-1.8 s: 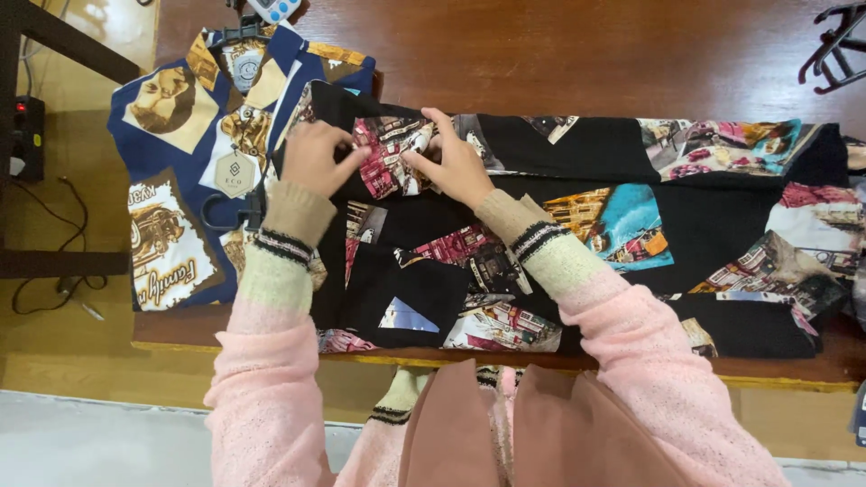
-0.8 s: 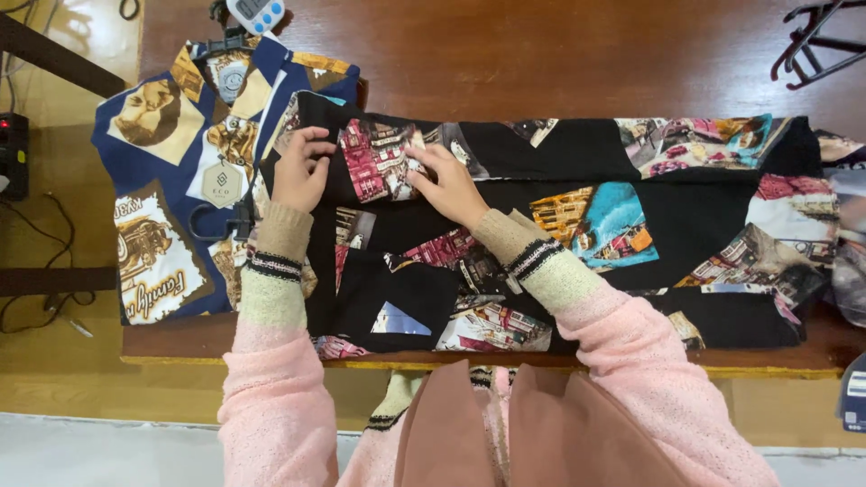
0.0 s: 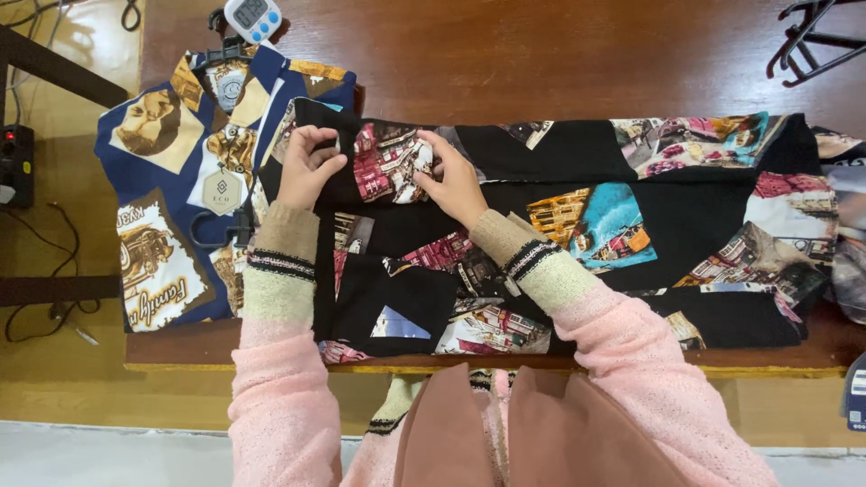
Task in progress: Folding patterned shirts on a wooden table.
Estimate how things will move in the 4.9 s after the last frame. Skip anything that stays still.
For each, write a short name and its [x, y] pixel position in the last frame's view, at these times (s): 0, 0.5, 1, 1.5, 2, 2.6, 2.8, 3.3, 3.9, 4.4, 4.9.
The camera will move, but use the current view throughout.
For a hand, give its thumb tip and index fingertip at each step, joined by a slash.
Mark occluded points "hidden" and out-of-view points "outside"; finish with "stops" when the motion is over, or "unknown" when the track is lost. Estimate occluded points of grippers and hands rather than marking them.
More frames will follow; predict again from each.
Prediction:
left hand: [344, 156]/[319, 138] [342, 143]/[338, 144] [323, 133]/[314, 119] [373, 149]/[354, 111] [396, 169]/[364, 128] [404, 180]/[363, 129] [402, 180]/[362, 130] [399, 185]/[359, 133] [417, 204]/[383, 139] [406, 202]/[416, 169] [413, 191]/[413, 154]
right hand: [412, 180]/[414, 132] [412, 184]/[411, 136] [412, 181]/[408, 147] [383, 167]/[401, 117] [622, 127]/[678, 100] [596, 149]/[635, 105] [688, 133]/[738, 117] [449, 176]/[469, 127] [625, 192]/[656, 139] [699, 189]/[688, 163] [652, 170]/[637, 149]

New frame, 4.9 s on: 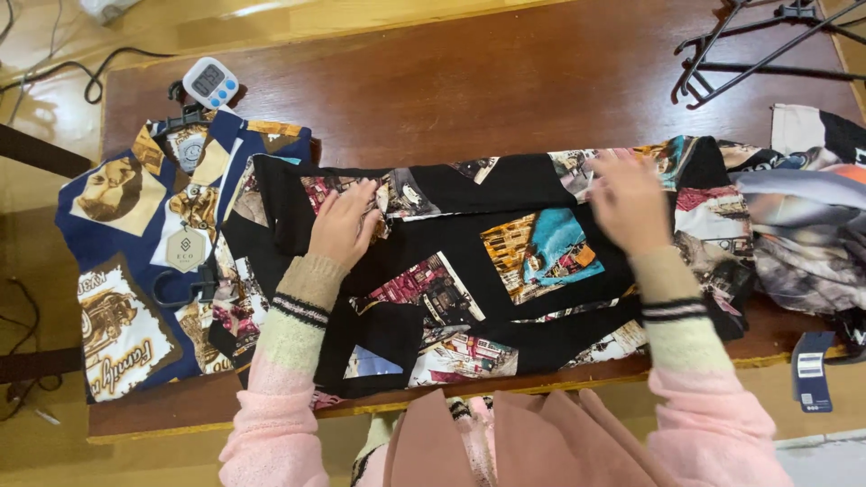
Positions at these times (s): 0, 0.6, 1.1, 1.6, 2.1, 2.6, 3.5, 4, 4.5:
left hand: [379, 215]/[376, 180] [375, 206]/[364, 169] [367, 207]/[360, 168] [367, 205]/[360, 165] [367, 204]/[361, 165] [367, 204]/[359, 167] [375, 210]/[364, 175] stops
right hand: [597, 180]/[582, 162] [613, 156]/[646, 127] [669, 139]/[697, 130] [701, 133]/[703, 147] [668, 165]/[686, 183] [672, 179]/[672, 189] [616, 175]/[663, 139] [370, 215]/[380, 156] [605, 168]/[641, 133]

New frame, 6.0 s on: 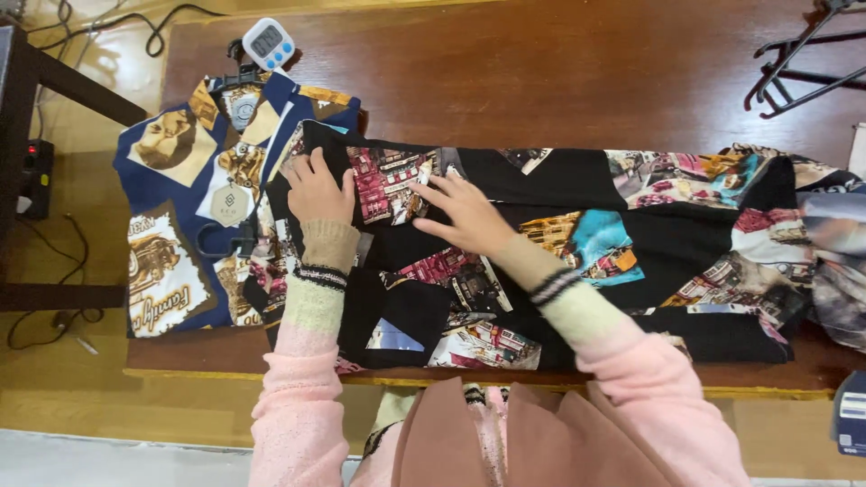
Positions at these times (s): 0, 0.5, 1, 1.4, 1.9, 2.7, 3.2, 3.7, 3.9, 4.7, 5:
left hand: [351, 174]/[317, 150] [342, 164]/[326, 149] [428, 207]/[378, 147] [438, 304]/[422, 256] [435, 334]/[416, 283] [450, 223]/[419, 179] stops
right hand: [416, 225]/[411, 186] [409, 192]/[414, 162] [501, 211]/[522, 164] [558, 302]/[557, 275] [676, 287]/[711, 260] [562, 196]/[586, 157] [565, 193]/[587, 156] [567, 192]/[588, 155] [567, 192]/[588, 155] [565, 191]/[588, 155] [577, 182]/[596, 153]

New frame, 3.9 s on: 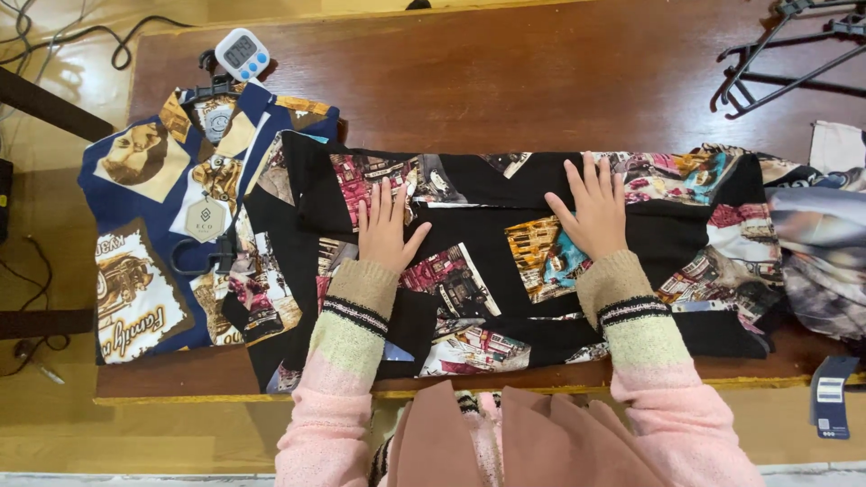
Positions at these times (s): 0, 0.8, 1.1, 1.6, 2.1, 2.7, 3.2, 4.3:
left hand: [430, 226]/[404, 185] [430, 226]/[405, 185] [430, 226]/[404, 185] [425, 233]/[400, 192] [425, 235]/[399, 193] [425, 233]/[400, 192] [425, 232]/[400, 192] [396, 222]/[399, 186]
right hand: [548, 197]/[567, 161] [546, 195]/[567, 160] [557, 187]/[575, 158] [548, 201]/[553, 170] [604, 181]/[644, 156] [602, 180]/[646, 156] [604, 180]/[646, 156] [590, 190]/[615, 161]

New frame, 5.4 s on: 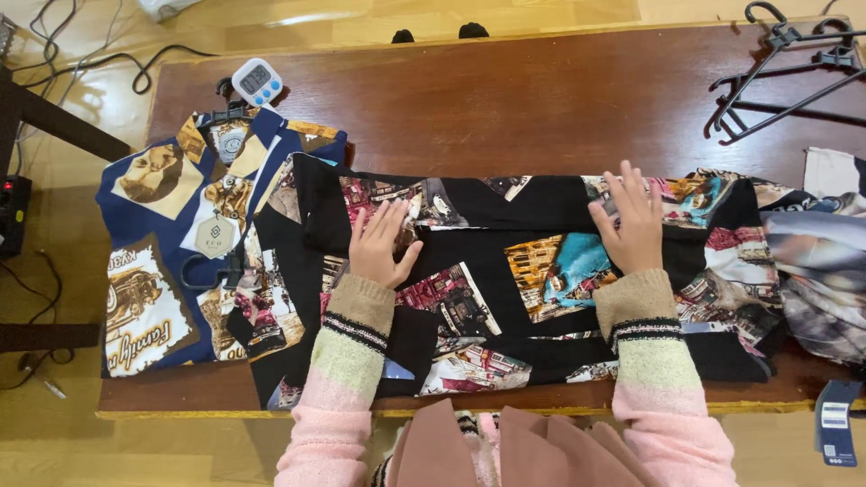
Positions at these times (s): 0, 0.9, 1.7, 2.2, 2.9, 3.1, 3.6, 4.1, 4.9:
left hand: [419, 242]/[408, 202] [413, 234]/[387, 200] [413, 234]/[388, 200] [412, 234]/[387, 200] [413, 234]/[388, 200] [413, 235]/[388, 199] [352, 203]/[315, 171] [279, 195]/[267, 198] [202, 258]/[199, 260]
right hand: [590, 205]/[605, 171] [573, 213]/[589, 180] [590, 203]/[614, 177] [581, 209]/[594, 177] [572, 212]/[584, 177] [579, 207]/[597, 181] [589, 209]/[614, 181] [589, 210]/[613, 180] [596, 208]/[620, 178]

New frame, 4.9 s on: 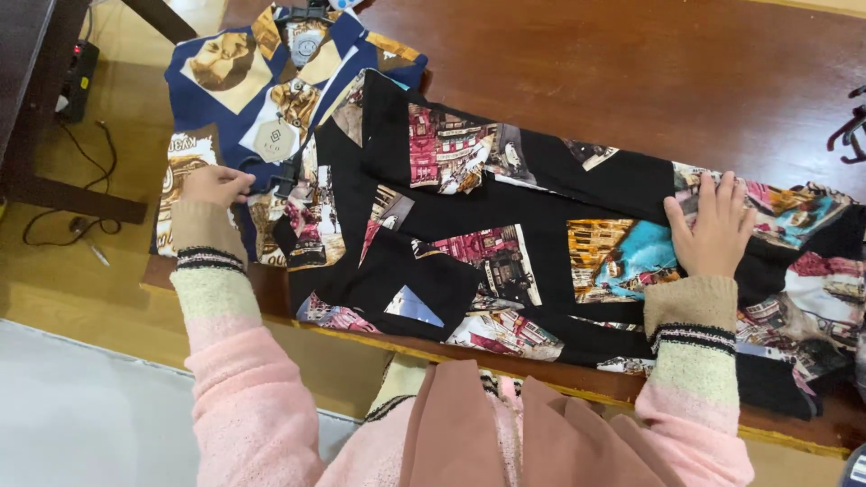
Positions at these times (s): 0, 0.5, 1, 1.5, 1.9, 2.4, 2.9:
left hand: [250, 180]/[247, 182] [239, 179]/[227, 171] [300, 174]/[293, 186] [290, 165]/[283, 146] [345, 188]/[317, 143] [304, 181]/[300, 141] [411, 174]/[396, 130]
right hand: [671, 202]/[707, 174] [674, 200]/[712, 170] [675, 199]/[713, 170] [677, 199]/[717, 169] [677, 199]/[714, 171] [676, 203]/[716, 173] [650, 194]/[670, 163]

